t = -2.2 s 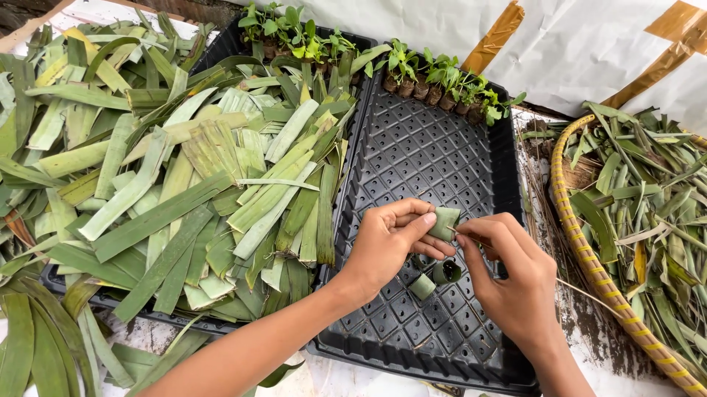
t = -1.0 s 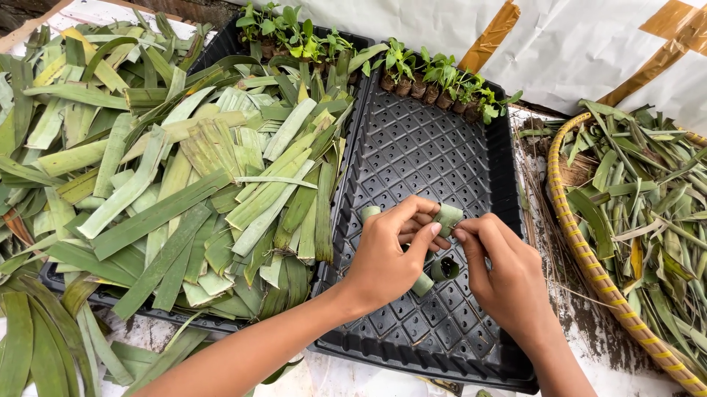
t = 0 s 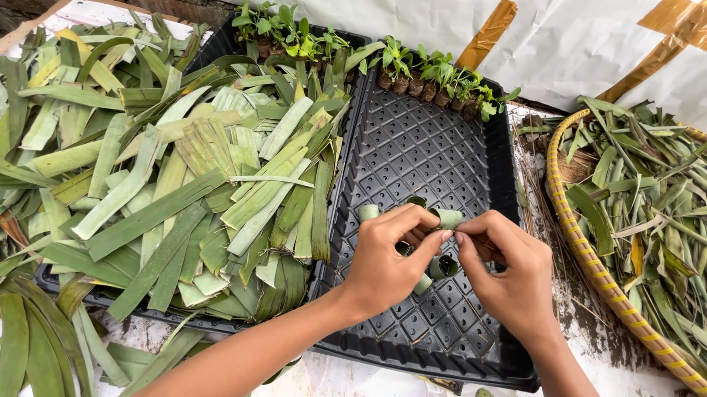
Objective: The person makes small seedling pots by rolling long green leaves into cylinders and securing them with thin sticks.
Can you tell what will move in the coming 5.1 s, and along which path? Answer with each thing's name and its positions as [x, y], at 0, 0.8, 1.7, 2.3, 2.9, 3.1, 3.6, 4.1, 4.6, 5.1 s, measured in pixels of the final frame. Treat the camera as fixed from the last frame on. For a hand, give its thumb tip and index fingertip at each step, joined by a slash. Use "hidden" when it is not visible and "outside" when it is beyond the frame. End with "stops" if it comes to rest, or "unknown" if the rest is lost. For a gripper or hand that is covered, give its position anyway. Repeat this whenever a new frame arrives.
rolled leaf pot: [447, 219] [449, 218] [423, 221] [423, 221] [423, 221] [423, 221] [423, 221] hidden hidden hidden
thin wooden stick: [559, 289] [560, 280] [541, 278] [532, 279] stops
dark green leaf strip: [321, 210] [321, 210] [321, 210] [321, 210] [321, 236] [321, 247] [393, 242] [332, 232] [333, 240] [352, 245]
short pale green leaf strip: hidden hidden hidden hidden hidden [358, 194] [358, 194] [356, 229] [378, 166] [287, 112]
left hand: [448, 232]/[446, 236] [446, 227]/[451, 225] [372, 252]/[406, 218] [289, 250]/[326, 247] [264, 329]/[305, 222] [301, 266]/[298, 222] [390, 254]/[396, 262] [319, 234]/[317, 238] [314, 246]/[322, 246] [332, 252]/[342, 257]
right hand: [459, 233]/[459, 242] [464, 229]/[459, 236] [423, 278]/[427, 269] [354, 217]/[348, 206] [311, 240]/[296, 225] [327, 293]/[316, 274] [394, 301]/[380, 282] [366, 256]/[359, 237] [372, 204]/[357, 208] [390, 188]/[364, 186]

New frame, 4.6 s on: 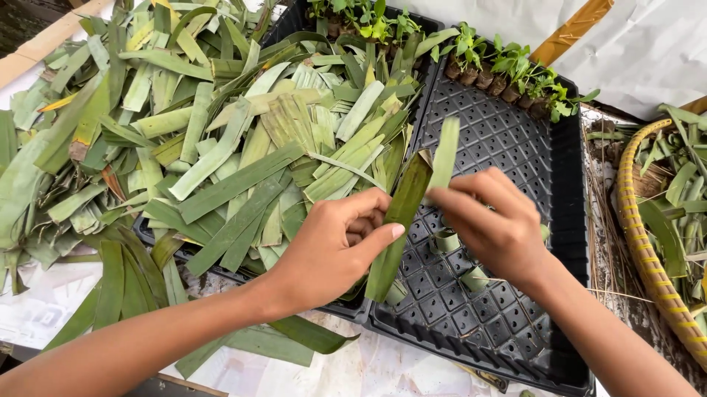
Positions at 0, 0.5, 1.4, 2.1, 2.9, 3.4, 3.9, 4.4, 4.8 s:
dark green leaf strip: [400, 226] [416, 233] [504, 243] [495, 234] [488, 232] [499, 235] [489, 232] [503, 230] [508, 229]
short pale green leaf strip: [444, 158] [358, 95] stops
left hand: [390, 230]/[398, 231] [401, 238]/[410, 244] [516, 251]/[525, 250] [489, 220]/[509, 218] [494, 222]/[497, 217] [498, 232]/[503, 227] [491, 225]/[501, 221] [494, 226]/[499, 216] [510, 241]/[511, 227]
right hand: [446, 195]/[430, 198] [477, 182]/[446, 177] [539, 251]/[526, 238] [518, 255]/[517, 231] [476, 273]/[507, 230] [508, 239]/[527, 245] [489, 264]/[507, 251] [519, 242]/[520, 247] [520, 243]/[523, 250]

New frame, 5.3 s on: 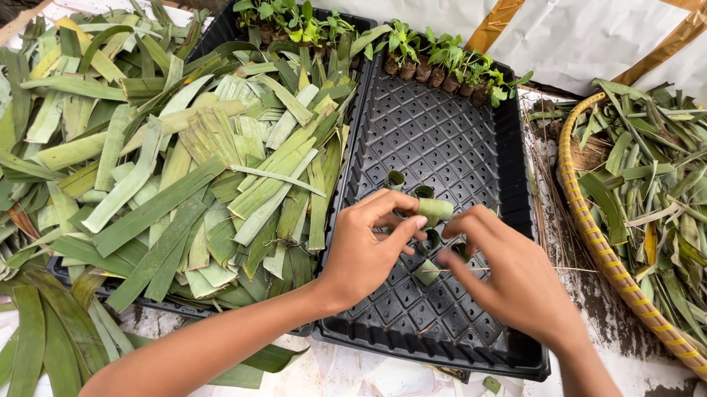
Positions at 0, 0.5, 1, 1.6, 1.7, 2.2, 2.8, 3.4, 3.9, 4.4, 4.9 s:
thin wooden stick: [558, 268] [521, 228] [557, 279] [546, 292] [551, 287] [549, 288] [547, 281] [569, 290] [563, 291] [550, 272] [540, 280]
dark green leaf strip: [433, 208] [423, 207] [435, 211] [443, 221] [442, 216] [437, 231] [438, 225] [438, 221] [431, 209] [436, 219] [414, 238]
left hand: [423, 221]/[427, 215] [416, 213]/[426, 207] [428, 226]/[431, 210] [432, 237]/[438, 223] [428, 228]/[437, 215] [430, 225]/[442, 229] [437, 235]/[438, 236] [432, 225]/[439, 226] [424, 217]/[422, 219] [433, 241]/[437, 211] [398, 207]/[407, 177]
right hand: [439, 257]/[446, 244] [450, 250]/[451, 261] [453, 235]/[446, 230] [447, 239]/[445, 247] [451, 237]/[449, 236] [457, 238]/[454, 236] [452, 236]/[452, 244] [460, 243]/[459, 249] [458, 239]/[458, 244] [446, 234]/[444, 233] [450, 238]/[439, 222]

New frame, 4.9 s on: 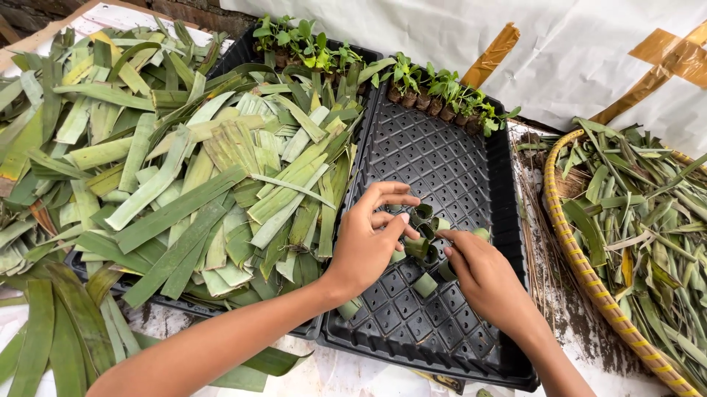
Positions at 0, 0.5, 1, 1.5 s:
thin wooden stick: [530, 288] [514, 297] [452, 271] [452, 271]
dark green leaf strip: [416, 247] [383, 250] hidden hidden
left hand: [403, 218]/[411, 191] [370, 230]/[384, 224] [267, 236]/[270, 233] [282, 225]/[281, 217]
right hand: [447, 250]/[436, 237] [431, 245]/[425, 221] [305, 224]/[292, 221] [319, 214]/[301, 204]

